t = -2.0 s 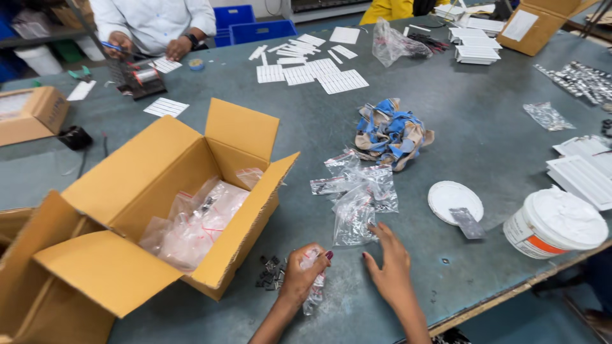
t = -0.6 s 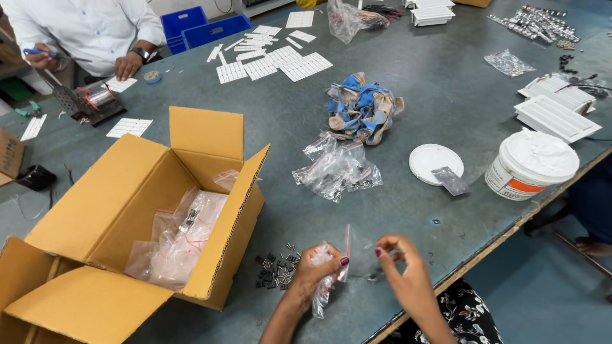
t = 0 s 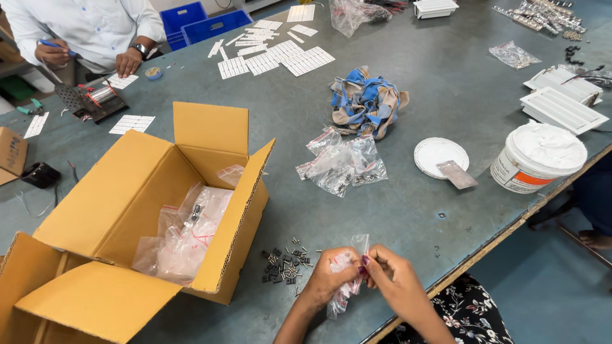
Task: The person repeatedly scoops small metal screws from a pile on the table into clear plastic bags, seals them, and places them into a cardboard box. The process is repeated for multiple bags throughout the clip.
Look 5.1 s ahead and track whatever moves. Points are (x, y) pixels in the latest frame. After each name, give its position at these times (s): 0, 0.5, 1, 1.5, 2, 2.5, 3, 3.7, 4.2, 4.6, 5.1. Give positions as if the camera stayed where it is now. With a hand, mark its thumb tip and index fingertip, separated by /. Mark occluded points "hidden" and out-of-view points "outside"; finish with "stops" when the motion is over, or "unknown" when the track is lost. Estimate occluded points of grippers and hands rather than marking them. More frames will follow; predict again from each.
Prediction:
bunch of crumpled clear plastic bags: (341, 281) (311, 263) (294, 263) (285, 260) (283, 264) (272, 258) (276, 257) (281, 261) (279, 254) (279, 254) (266, 249)
small clear zip bag: (360, 260) (339, 259) (323, 247) (324, 245) (325, 252) (316, 242) (308, 237) (334, 227) hidden hidden hidden
left hand: (359, 268)/(358, 272) (318, 242)/(318, 249) (307, 252)/(304, 252) (296, 250)/(298, 237) (299, 251)/(293, 249) (284, 241)/(283, 241) (290, 242)/(289, 239) (295, 238)/(298, 235) (289, 239)/(288, 236) (287, 240)/(281, 231) (271, 238)/(267, 229)
right hand: (365, 261)/(364, 270) (356, 269)/(363, 277) (357, 252)/(343, 258) (354, 249)/(338, 248) (354, 252)/(345, 251) (342, 238)/(341, 235) (326, 240)/(327, 231) (362, 227)/(361, 221) outside/(356, 334) (351, 302)/(348, 275) (349, 274)/(348, 252)

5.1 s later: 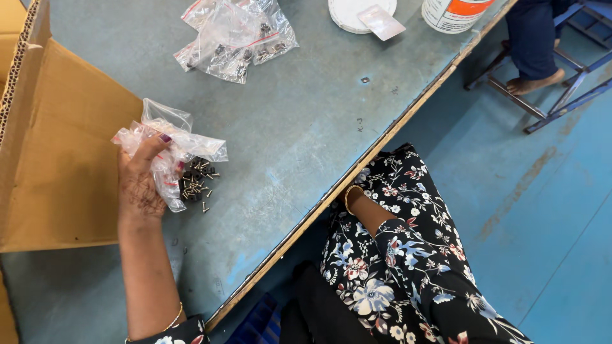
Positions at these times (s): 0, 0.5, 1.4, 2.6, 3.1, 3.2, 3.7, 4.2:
bunch of crumpled clear plastic bags: (164, 153) (166, 156) (147, 157) (171, 164) (197, 150) (211, 156) (222, 170) (236, 166)
small clear zip bag: hidden hidden hidden hidden (253, 61) (255, 93) (272, 136) (249, 135)
left hand: (164, 137)/(157, 128) (167, 138)/(159, 130) (141, 137)/(126, 119) (142, 133)/(159, 147) (200, 118)/(184, 107) (219, 125)/(203, 102) (242, 142)/(246, 141) (255, 143)/(252, 145)
right hand: (287, 160)/(281, 136) (294, 164)/(291, 144) (322, 177)/(321, 162) (222, 96)/(228, 64) (260, 43)/(247, 51) (268, 73)/(258, 85) (281, 121)/(291, 127) (256, 141)/(269, 142)

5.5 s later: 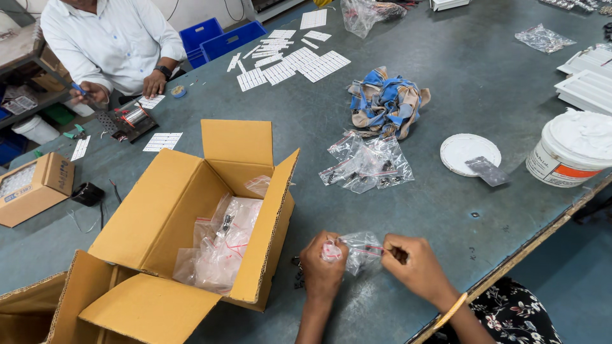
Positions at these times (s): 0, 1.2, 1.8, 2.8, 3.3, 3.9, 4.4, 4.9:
bunch of crumpled clear plastic bags: (331, 253) (309, 264) (307, 261) (313, 263) (313, 264) (321, 261) (317, 262) (321, 255)
small clear zip bag: (361, 251) (354, 252) (354, 252) (354, 245) (334, 240) (331, 230) (330, 230) (375, 217)
left hand: (339, 242)/(335, 246) (324, 243)/(324, 247) (322, 246)/(314, 248) (325, 253)/(323, 260) (324, 252)/(322, 254) (329, 249)/(327, 251) (322, 250)/(315, 244) (329, 234)/(332, 233)
right hand: (387, 255)/(394, 259) (381, 238)/(375, 238) (372, 250)/(373, 253) (379, 237)/(374, 235) (350, 228)/(349, 220) (337, 213)/(336, 206) (339, 219)/(339, 214) (403, 212)/(394, 208)

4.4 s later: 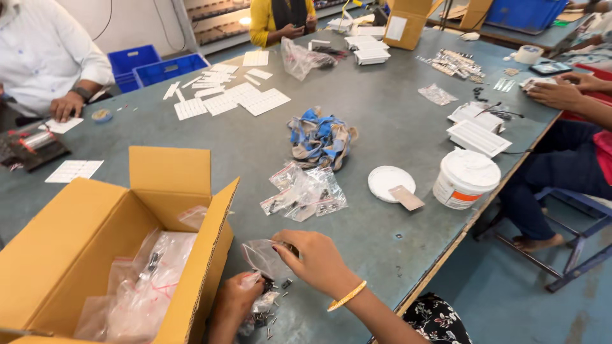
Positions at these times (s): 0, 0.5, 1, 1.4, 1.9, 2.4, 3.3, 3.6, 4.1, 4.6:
bunch of crumpled clear plastic bags: (256, 298) (260, 289) (266, 281) (280, 273) (309, 270) (286, 276) (269, 275) (257, 277) (297, 286) (302, 297)
small clear zip bag: (269, 260) (313, 245) (281, 264) hidden hidden hidden hidden hidden hidden hidden
small clear zip bag: hidden hidden hidden hidden hidden hidden hidden (306, 196) (321, 229) (331, 246)
left hand: (261, 284)/(254, 278) (268, 265)/(272, 264) (259, 257)/(277, 255) (250, 252)/(283, 241) (294, 274)/(284, 232) (283, 265)/(286, 254) (278, 259)/(271, 264) (258, 252)/(253, 258) (308, 267)/(306, 257) (311, 272)/(316, 269)
right hand: (278, 248)/(278, 243) (338, 238)/(330, 235) (275, 312)/(268, 303) (281, 296)/(277, 262) (323, 264)/(316, 260) (294, 292)/(292, 263) (291, 304)/(280, 279) (310, 220)/(303, 207) (342, 211)/(336, 209) (355, 242)/(352, 241)

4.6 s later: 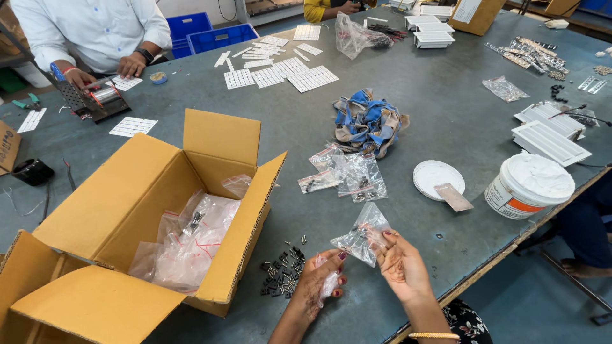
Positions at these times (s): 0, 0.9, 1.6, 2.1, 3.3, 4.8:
bunch of crumpled clear plastic bags: (328, 279) (331, 276) (339, 285) (335, 287) (325, 273) (285, 261)
small clear zip bag: (363, 235) (360, 269) (359, 290) (365, 278) (357, 274) (321, 246)
left hand: (340, 257)/(345, 255) (347, 260)/(348, 263) (357, 271)/(357, 279) (357, 282)/(354, 288) (339, 270)/(336, 265) (295, 245)/(289, 249)
right hand: (389, 235)/(386, 234) (379, 257)/(377, 245) (362, 285)/(365, 297) (378, 269)/(385, 273) (379, 274)/(380, 258) (352, 245)/(349, 227)

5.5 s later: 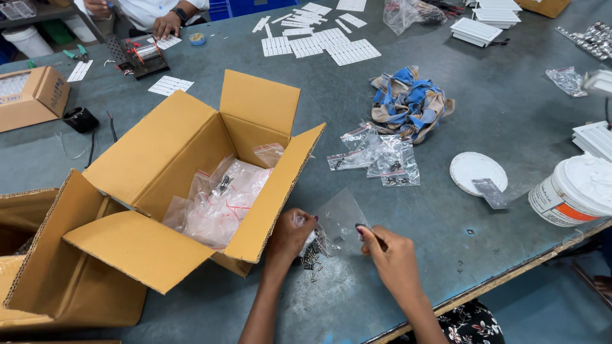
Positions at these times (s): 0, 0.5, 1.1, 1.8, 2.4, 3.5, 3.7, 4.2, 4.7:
bunch of crumpled clear plastic bags: (305, 234) (303, 232) (328, 244) (318, 225) (339, 258) (349, 270) (353, 272) (340, 258) (341, 258)
small clear zip bag: (340, 225) (344, 228) (352, 242) hidden hidden hidden hidden hidden hidden
small clear zip bag: (347, 161) (347, 161) (347, 161) (347, 161) (371, 204) (372, 262) (374, 266) (366, 253) (371, 250)
left hand: (315, 220)/(309, 223) (314, 218)/(308, 215) (340, 223)/(350, 225) (317, 212)/(314, 207) (350, 224)/(351, 219) (373, 253)/(373, 251) (375, 260)/(373, 258) (350, 238)/(351, 243) (352, 247)/(340, 244)
right hand: (361, 231)/(362, 238) (374, 218)/(368, 214) (357, 230)/(355, 221) (353, 162)/(345, 144) (384, 210)/(378, 207) (376, 252)/(377, 252) (379, 253)/(378, 257) (384, 254)/(392, 268) (390, 260)/(403, 269)

